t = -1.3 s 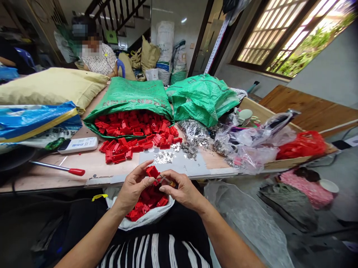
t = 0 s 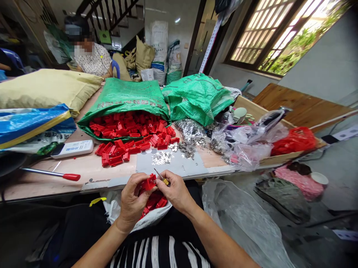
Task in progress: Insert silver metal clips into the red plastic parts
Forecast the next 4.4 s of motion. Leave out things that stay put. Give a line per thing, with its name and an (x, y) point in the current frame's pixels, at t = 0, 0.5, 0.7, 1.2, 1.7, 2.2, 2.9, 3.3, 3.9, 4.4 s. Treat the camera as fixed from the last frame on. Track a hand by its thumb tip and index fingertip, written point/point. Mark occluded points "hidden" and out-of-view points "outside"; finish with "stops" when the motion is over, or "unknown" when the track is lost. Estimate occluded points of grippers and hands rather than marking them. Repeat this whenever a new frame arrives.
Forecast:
right hand: (157, 181)/(158, 184) (161, 178)/(162, 181) (160, 179)/(160, 182) (161, 178)/(160, 181) (161, 178)/(161, 181) (161, 179)/(161, 182) (164, 180)/(164, 184) (165, 181)/(164, 185) (162, 183)/(162, 186) (161, 182)/(161, 186)

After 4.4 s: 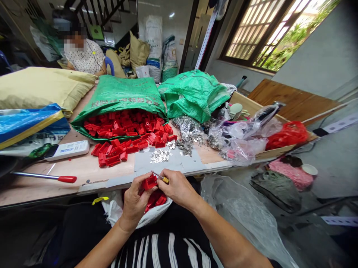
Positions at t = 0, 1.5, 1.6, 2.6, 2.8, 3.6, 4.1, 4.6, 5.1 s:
red plastic part: (150, 182) (149, 191) (149, 191) (143, 179) (143, 176) (143, 170) (142, 165) stops
small yellow-handled screwdriver: (161, 177) (162, 180) (161, 181) hidden hidden (171, 158) (156, 163) (157, 164) (156, 167)
left hand: (153, 186)/(150, 175) (154, 194)/(152, 183) (153, 194)/(151, 183) (146, 181)/(143, 174) (146, 178)/(144, 171) (143, 169)/(141, 158) (141, 164)/(141, 155) (143, 165)/(144, 157) (142, 165)/(143, 157)
right hand: (160, 181)/(160, 184) (155, 190)/(158, 183) (155, 191)/(158, 184) (174, 154)/(173, 154) (174, 153)/(174, 153) (165, 159)/(165, 160) (149, 167)/(150, 167) (149, 164)/(153, 166) (149, 169)/(150, 169)

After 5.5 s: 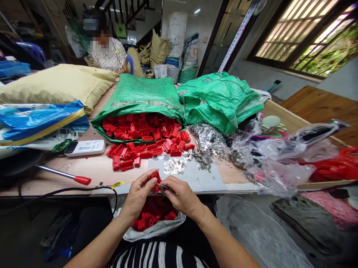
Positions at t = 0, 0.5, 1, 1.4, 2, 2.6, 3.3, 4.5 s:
red plastic part: (156, 181) (156, 182) (159, 183) (154, 180) (155, 181) (155, 183) (156, 191) (150, 211)
small yellow-handled screwdriver: (165, 188) (166, 188) (172, 184) (167, 182) (163, 186) (166, 186) (166, 193) (174, 175)
left hand: (156, 179)/(157, 169) (156, 178)/(158, 170) (160, 186)/(158, 173) (159, 187)/(156, 176) (158, 188)/(161, 177) (160, 189)/(159, 179) (152, 183)/(157, 184) (152, 204)/(152, 204)
right hand: (165, 190)/(157, 188) (163, 191)/(160, 192) (162, 188)/(168, 185) (169, 185)/(165, 183) (168, 189)/(163, 188) (169, 189)/(164, 186) (164, 198)/(158, 186) (168, 177)/(165, 171)

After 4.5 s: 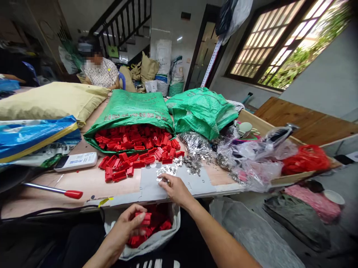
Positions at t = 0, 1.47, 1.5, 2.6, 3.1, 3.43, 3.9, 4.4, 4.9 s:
red plastic part: (144, 219) (149, 199) (149, 198) (153, 202) (154, 205) (154, 206) (155, 207) (157, 199) (156, 208)
small yellow-handled screwdriver: (166, 181) hidden hidden (173, 186) (164, 197) (164, 196) (168, 191) (170, 190) (169, 199)
silver metal clip: hidden hidden hidden (164, 188) (158, 197) hidden hidden hidden hidden
left hand: (145, 211)/(145, 212) (148, 200)/(146, 185) (148, 200)/(146, 185) (150, 198)/(153, 194) (153, 199)/(156, 199) (153, 200)/(155, 200) (154, 199)/(155, 199) (154, 196)/(157, 191) (155, 211)/(160, 201)
right hand: (160, 183)/(157, 178) (191, 174)/(190, 172) (191, 174)/(189, 172) (167, 188)/(167, 188) (162, 198)/(157, 199) (160, 199)/(158, 201) (161, 199)/(163, 198) (162, 196)/(166, 195) (161, 206)/(163, 198)

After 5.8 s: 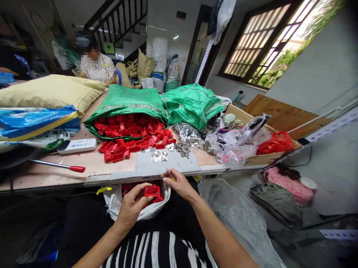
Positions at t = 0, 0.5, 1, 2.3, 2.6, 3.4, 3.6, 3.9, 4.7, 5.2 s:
red plastic part: (152, 191) (161, 192) (172, 212) (139, 197) (148, 198) (143, 176) (143, 176) (139, 172) (138, 172) (142, 174)
small yellow-handled screwdriver: (170, 174) hidden hidden hidden hidden hidden hidden hidden hidden (154, 174)
left hand: (151, 195)/(152, 186) (161, 196)/(161, 186) (176, 219)/(177, 207) (140, 199)/(141, 194) (150, 201)/(151, 194) (143, 176)/(144, 171) (141, 176)/(143, 170) (137, 170)/(139, 162) (138, 171)/(140, 161) (141, 176)/(142, 166)
right hand: (164, 178)/(164, 176) (169, 156)/(168, 155) (168, 155)/(168, 154) (172, 154)/(170, 151) (171, 154)/(169, 151) (170, 151)/(169, 153) (171, 151)/(169, 152) (171, 152)/(170, 152) (146, 175)/(145, 178) (150, 179)/(148, 173)

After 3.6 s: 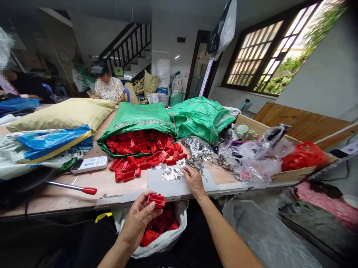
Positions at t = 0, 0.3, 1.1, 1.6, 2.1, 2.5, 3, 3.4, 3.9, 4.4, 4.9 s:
red plastic part: (156, 200) (152, 196) (151, 196) (155, 198) (148, 190) (149, 191) (149, 191) (147, 194) (148, 191) (147, 188) (150, 191)
small yellow-handled screwdriver: hidden hidden hidden (168, 197) (158, 193) (158, 195) (156, 196) (157, 197) (161, 191) (164, 192) (158, 195)
left hand: (155, 201)/(156, 193) (150, 194)/(152, 183) (152, 196)/(152, 182) (155, 201)/(155, 188) (152, 198)/(153, 185) (152, 198)/(154, 187) (151, 198)/(154, 188) (151, 200)/(152, 189) (144, 186)/(144, 186) (154, 193)/(150, 183) (154, 197)/(156, 184)
right hand: (183, 169)/(181, 170) (183, 170)/(182, 169) (160, 200)/(159, 202) (164, 204)/(162, 196) (162, 196)/(158, 195) (161, 198)/(157, 198) (160, 197)/(157, 198) (161, 198)/(157, 198) (165, 193)/(159, 191) (165, 194)/(160, 192) (162, 197)/(157, 196)

